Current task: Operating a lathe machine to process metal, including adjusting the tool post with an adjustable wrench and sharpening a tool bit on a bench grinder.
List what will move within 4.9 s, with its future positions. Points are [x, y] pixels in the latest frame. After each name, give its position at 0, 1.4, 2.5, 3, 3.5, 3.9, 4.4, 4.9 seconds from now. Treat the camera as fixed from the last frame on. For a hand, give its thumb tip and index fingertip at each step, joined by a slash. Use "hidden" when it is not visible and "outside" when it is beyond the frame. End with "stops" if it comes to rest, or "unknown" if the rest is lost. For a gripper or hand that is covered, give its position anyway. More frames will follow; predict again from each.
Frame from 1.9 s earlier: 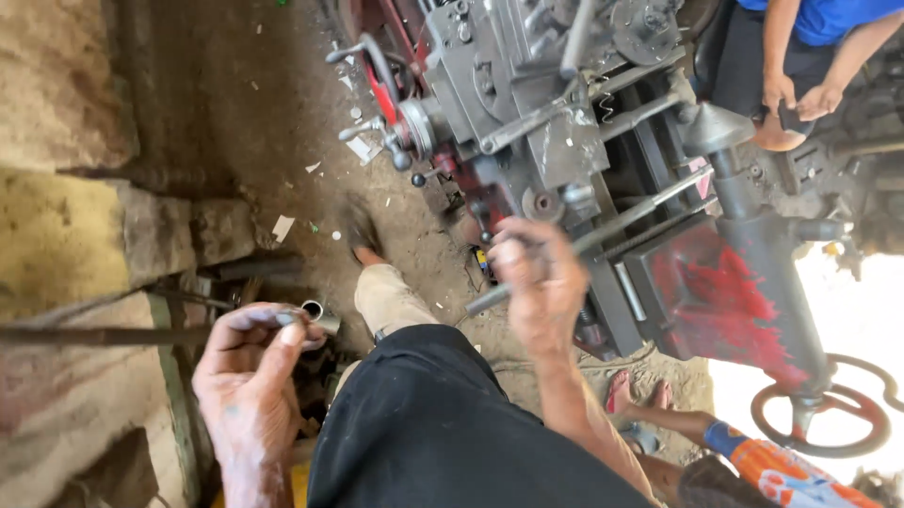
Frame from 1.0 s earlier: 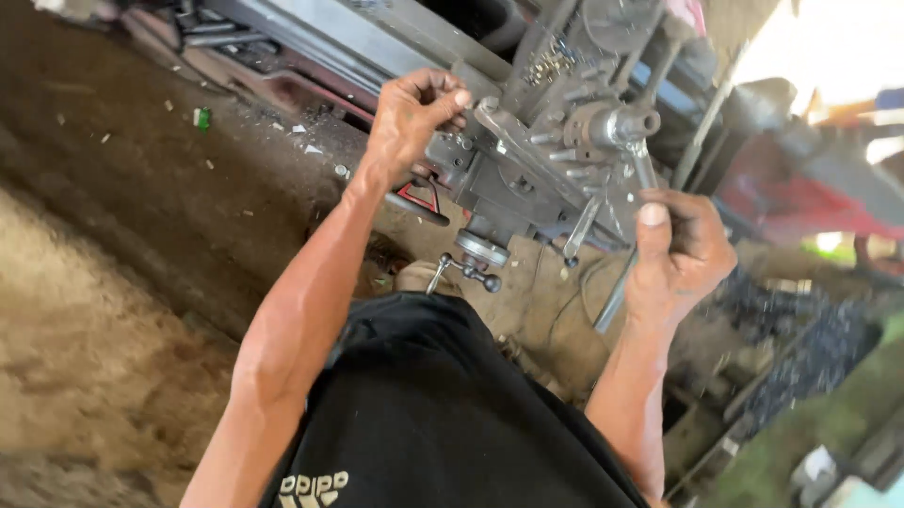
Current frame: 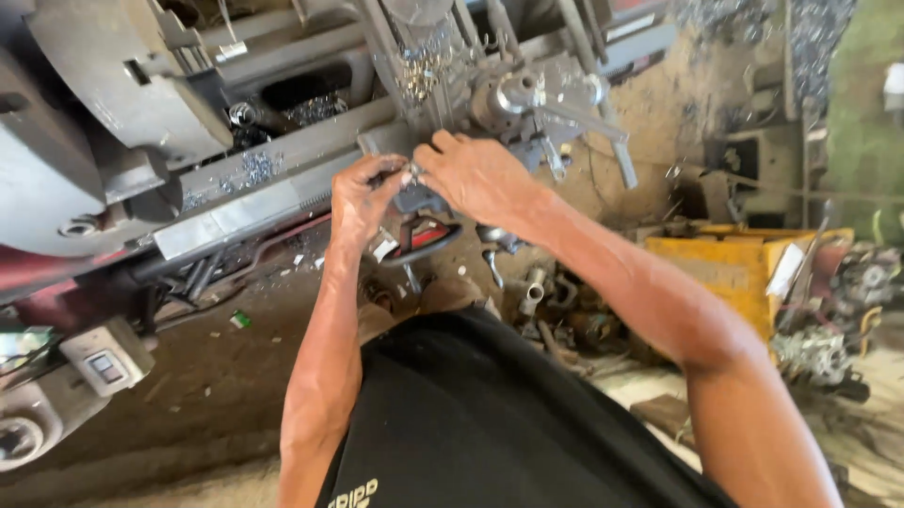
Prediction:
adjustable wrench: [549, 152] [488, 248] [447, 190] [472, 183] [468, 202] [480, 178] [363, 209] [373, 202]
left hand: [411, 175]/[405, 163] [472, 254]/[456, 247] [449, 174]/[462, 181] [443, 164]/[469, 168] [446, 171]/[470, 182] [444, 159]/[476, 157] [412, 181]/[405, 206] [323, 240]/[343, 241]
right hand: [428, 181]/[430, 165] [564, 151]/[556, 174] [533, 250]/[523, 247] [585, 215]/[559, 221] [577, 223]/[558, 232] [578, 219]/[561, 228] [571, 215]/[561, 221] [642, 110]/[635, 103]

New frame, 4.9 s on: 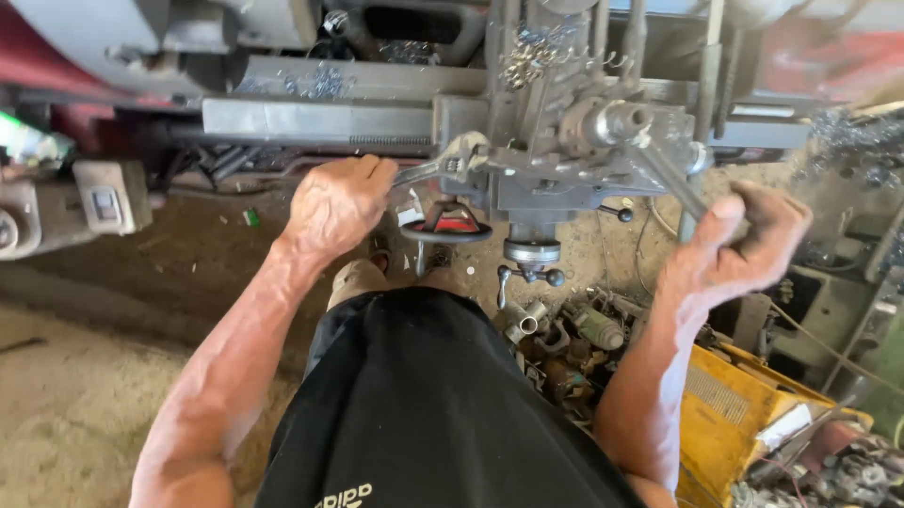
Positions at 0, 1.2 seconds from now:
left hand: [352, 185]/[370, 197] [392, 161]/[387, 158]
right hand: [736, 212]/[730, 201] [732, 148]/[708, 166]

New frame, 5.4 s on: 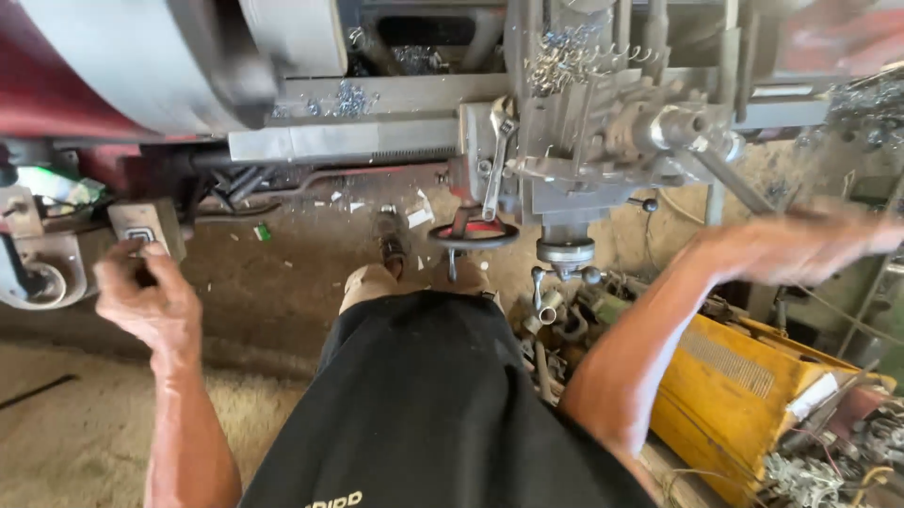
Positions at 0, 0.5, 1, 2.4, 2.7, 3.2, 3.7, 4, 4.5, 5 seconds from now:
square lathe tool post: [633, 130] [633, 130] [633, 130] [628, 126] [666, 148] [658, 120] [650, 95] [651, 102] [653, 100] [641, 121]
steel tool post locking lever: [734, 183] [716, 159] [630, 65] [633, 62] [633, 62] [621, 41] outside stops
left hand: [155, 241]/[151, 244] [422, 276]/[420, 266] [558, 178]/[559, 193] [577, 44]/[554, 84] [576, 158]/[538, 134] [657, 178]/[627, 61] [615, 172]/[605, 68] [624, 178]/[611, 69] [630, 178]/[612, 67] [631, 182]/[611, 66]
right hand: [903, 212]/[840, 197] [876, 120]/[875, 112] [794, 19]/[719, 25] [714, 135]/[670, 161] [768, 151]/[756, 123] [611, 70]/outside [754, 24]/[667, 44] [738, 41]/[664, 70] [733, 29]/[670, 60] [760, 18]/outside

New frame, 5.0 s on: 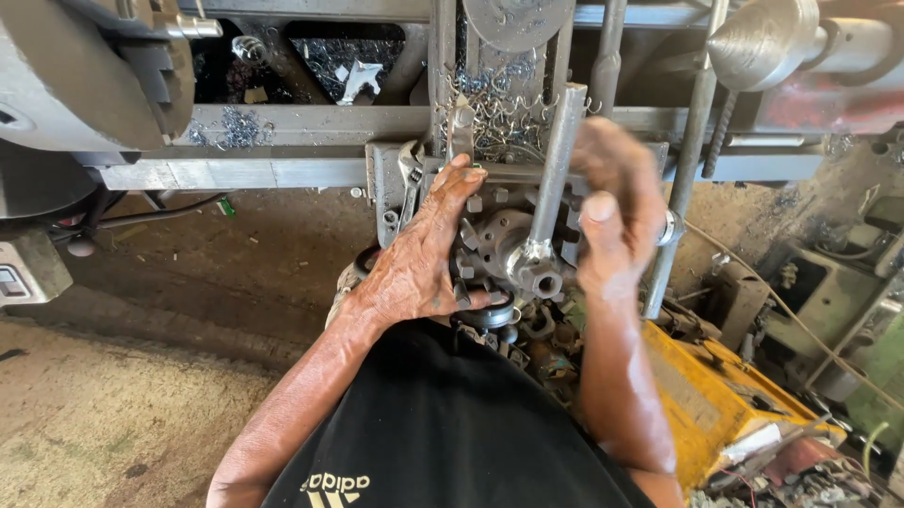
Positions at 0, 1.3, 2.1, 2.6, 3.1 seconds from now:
adjustable wrench: [410, 190] [429, 112] [480, 89] stops
square lathe tool post: [508, 247] [492, 288] stops
steel tool post locking lever: [555, 169] [613, 280] [581, 311] [648, 236] [636, 286]
left hand: [502, 304]/[478, 176] [402, 108]/[365, 135] [363, 184]/[351, 169] [217, 356]/[218, 373] [149, 341]/[157, 341]
right hand: [599, 204]/[586, 144] [554, 278]/[614, 303] [553, 321]/[582, 350] [624, 245]/[622, 234] [618, 276]/[612, 286]

